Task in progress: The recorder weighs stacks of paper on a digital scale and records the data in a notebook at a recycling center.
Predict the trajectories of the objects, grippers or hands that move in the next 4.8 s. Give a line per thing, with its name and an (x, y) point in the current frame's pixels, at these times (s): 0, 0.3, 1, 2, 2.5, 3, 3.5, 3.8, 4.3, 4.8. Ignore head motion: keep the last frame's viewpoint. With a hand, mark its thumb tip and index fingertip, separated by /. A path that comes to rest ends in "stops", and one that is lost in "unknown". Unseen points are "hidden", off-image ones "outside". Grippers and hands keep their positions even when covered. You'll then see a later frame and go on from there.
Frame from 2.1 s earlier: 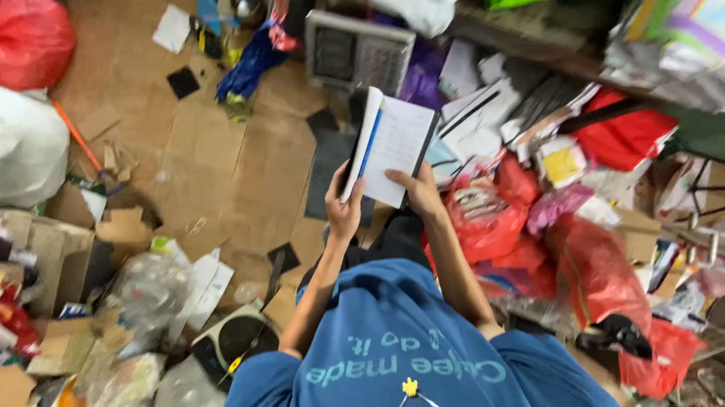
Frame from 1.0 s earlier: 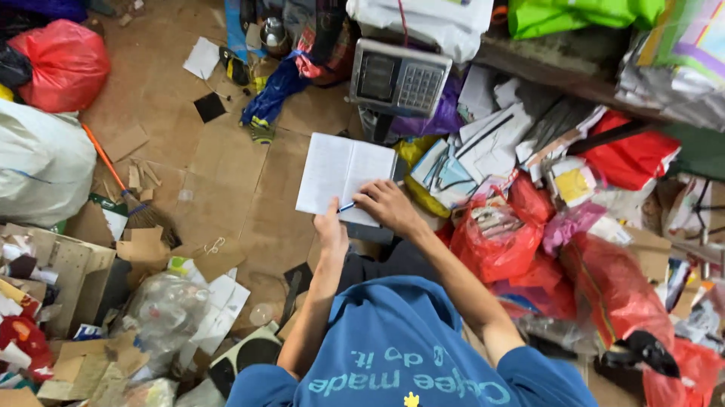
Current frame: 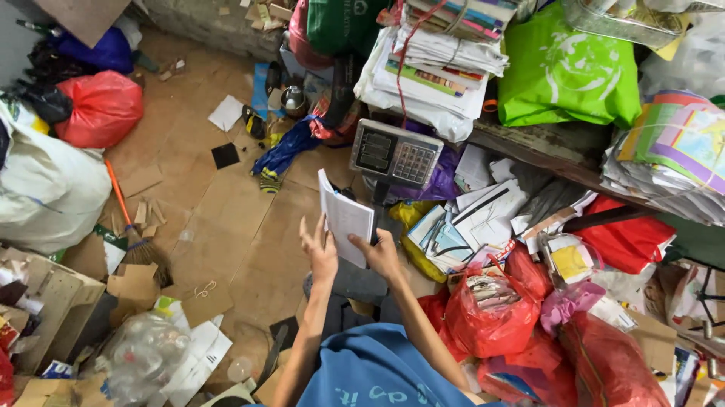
lined notebook with dark cover: (346, 220) (346, 230) (355, 233) (364, 240) (387, 247) (375, 242) (378, 220) (370, 210) (374, 203) (392, 206)
blue pencil: (392, 223) (388, 227) (379, 235) (475, 225) (423, 244) (414, 238) (410, 243) (397, 249) (406, 244) (406, 254)
left hand: (330, 228)/(321, 214) (333, 236)/(339, 235) (343, 236)/(340, 210) (366, 248)/(360, 234) (389, 262)/(382, 244) (369, 249)/(371, 231) (368, 229)/(374, 218) (359, 223)/(365, 204) (362, 228)/(369, 196) (371, 228)/(375, 202)
right hand: (352, 235)/(353, 233) (346, 242)/(345, 234) (357, 236)/(383, 219) (492, 207)/(455, 208) (379, 244)/(388, 244) (379, 233)/(381, 227) (366, 224)/(374, 221) (362, 217)/(368, 216) (371, 211)/(381, 216) (370, 219)/(379, 224)

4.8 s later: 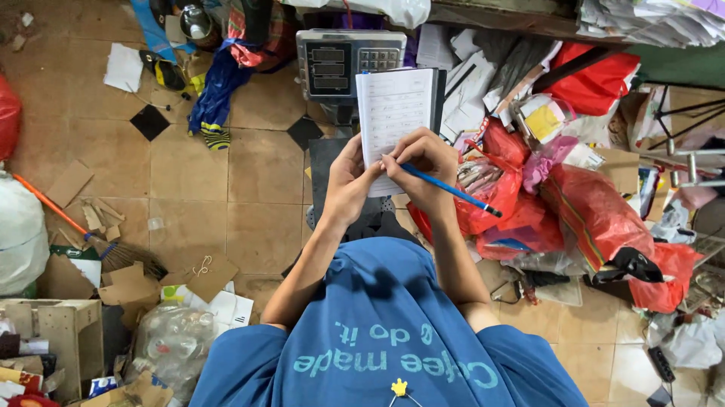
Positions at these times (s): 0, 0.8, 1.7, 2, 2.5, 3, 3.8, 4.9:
lined notebook with dark cover: (398, 128) (415, 137) (405, 141) stops
blue pencil: (443, 187) (467, 193) (457, 187) (454, 188) (461, 184) (456, 192) (469, 202) (458, 197)
left hand: (383, 163)/(375, 129) (399, 170)/(390, 134) (388, 171)/(379, 137) (385, 171)/(377, 136) (384, 171)/(375, 136) (382, 175)/(371, 139) (390, 175)/(377, 142) (388, 175)/(380, 142)
right hand: (387, 158)/(401, 162) (405, 163)/(422, 168) (394, 162)/(413, 171) (392, 162)/(410, 170) (394, 163)/(412, 172) (391, 166)/(413, 175) (402, 169)/(422, 178) (393, 168)/(414, 176)

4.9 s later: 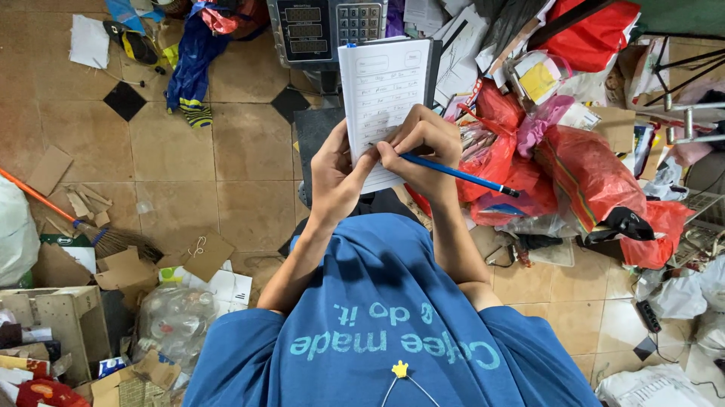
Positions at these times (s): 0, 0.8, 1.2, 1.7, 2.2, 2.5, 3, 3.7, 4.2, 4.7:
blue pencil: (449, 171) (450, 168) (459, 171) (458, 164) (456, 161) (459, 163) (455, 164) (454, 164) (461, 163) (475, 165)
right hand: (379, 142)/(402, 150) (380, 142)/(404, 151) (392, 139)/(418, 150) (386, 140)/(409, 147) (385, 140)/(409, 150) (386, 136)/(412, 147) (382, 137)/(407, 148) (384, 137)/(408, 147) (390, 136)/(414, 148) (410, 140)/(433, 148)

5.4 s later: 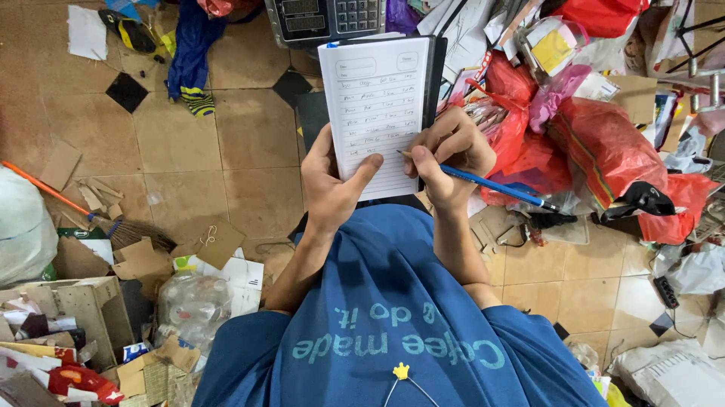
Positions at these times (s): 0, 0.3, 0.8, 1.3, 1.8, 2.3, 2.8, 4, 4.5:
blue pencil: (479, 181) (482, 179) (477, 177) (473, 178) (469, 184) (466, 183) (466, 177) (470, 167) (472, 169)
right hand: (419, 144)/(443, 160) (416, 140)/(438, 156) (409, 139)/(431, 155) (402, 145)/(425, 158) (399, 144)/(426, 155) (402, 137)/(426, 155) (402, 129)/(425, 152) (401, 132)/(426, 151) (410, 127)/(431, 149)

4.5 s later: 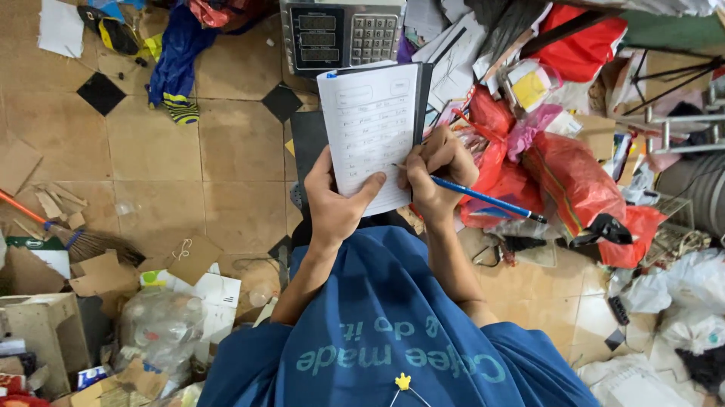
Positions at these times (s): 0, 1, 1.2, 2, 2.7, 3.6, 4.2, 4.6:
lined notebook with dark cover: (373, 138) (344, 144) (342, 154) (350, 167) (355, 169) (358, 167) (337, 127) (345, 135)
blue pencil: (471, 193) (398, 182) (398, 178) (383, 178) (386, 179) (399, 174) (444, 179) (438, 210)
left hand: (381, 173)/(363, 145) (353, 160)/(340, 142) (348, 168)/(336, 151) (352, 181)/(345, 164) (359, 185)/(352, 165) (362, 184)/(355, 164) (353, 151)/(331, 127) (362, 165)/(337, 136)
right hand: (413, 152)/(432, 173) (385, 142)/(394, 139) (393, 141)/(397, 121) (405, 155)/(416, 122) (408, 149)/(417, 122) (379, 174)/(379, 150) (404, 138)/(406, 125) (382, 168)/(401, 177)

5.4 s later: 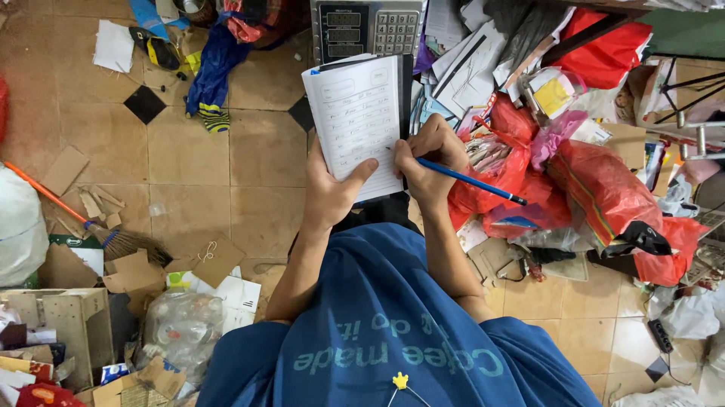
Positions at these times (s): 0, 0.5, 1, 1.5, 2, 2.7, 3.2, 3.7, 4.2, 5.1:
lined notebook with dark cover: (360, 129) (360, 131) (365, 129) (364, 129) (363, 129) (363, 128) (368, 99) (376, 64) (381, 106) (369, 160)
blue pencil: (459, 176) (471, 174) (469, 174) (469, 170) (465, 169) (468, 164) (474, 144) (443, 110) (453, 138) (383, 174)
left hand: (375, 160)/(353, 129) (376, 162)/(358, 132) (379, 161)/(359, 129) (379, 161)/(361, 126) (378, 159)/(358, 127) (378, 156)/(358, 125) (373, 128)/(367, 104) (348, 63)/(386, 60) (345, 95)/(377, 91) (353, 160)/(375, 159)
right hand: (400, 139)/(421, 158) (412, 139)/(434, 158) (408, 142)/(429, 157) (402, 144)/(430, 158) (401, 138)/(428, 155) (402, 137)/(425, 151) (460, 93)/(431, 105) (414, 80)/(422, 84) (403, 117)/(423, 113) (399, 145)/(392, 126)

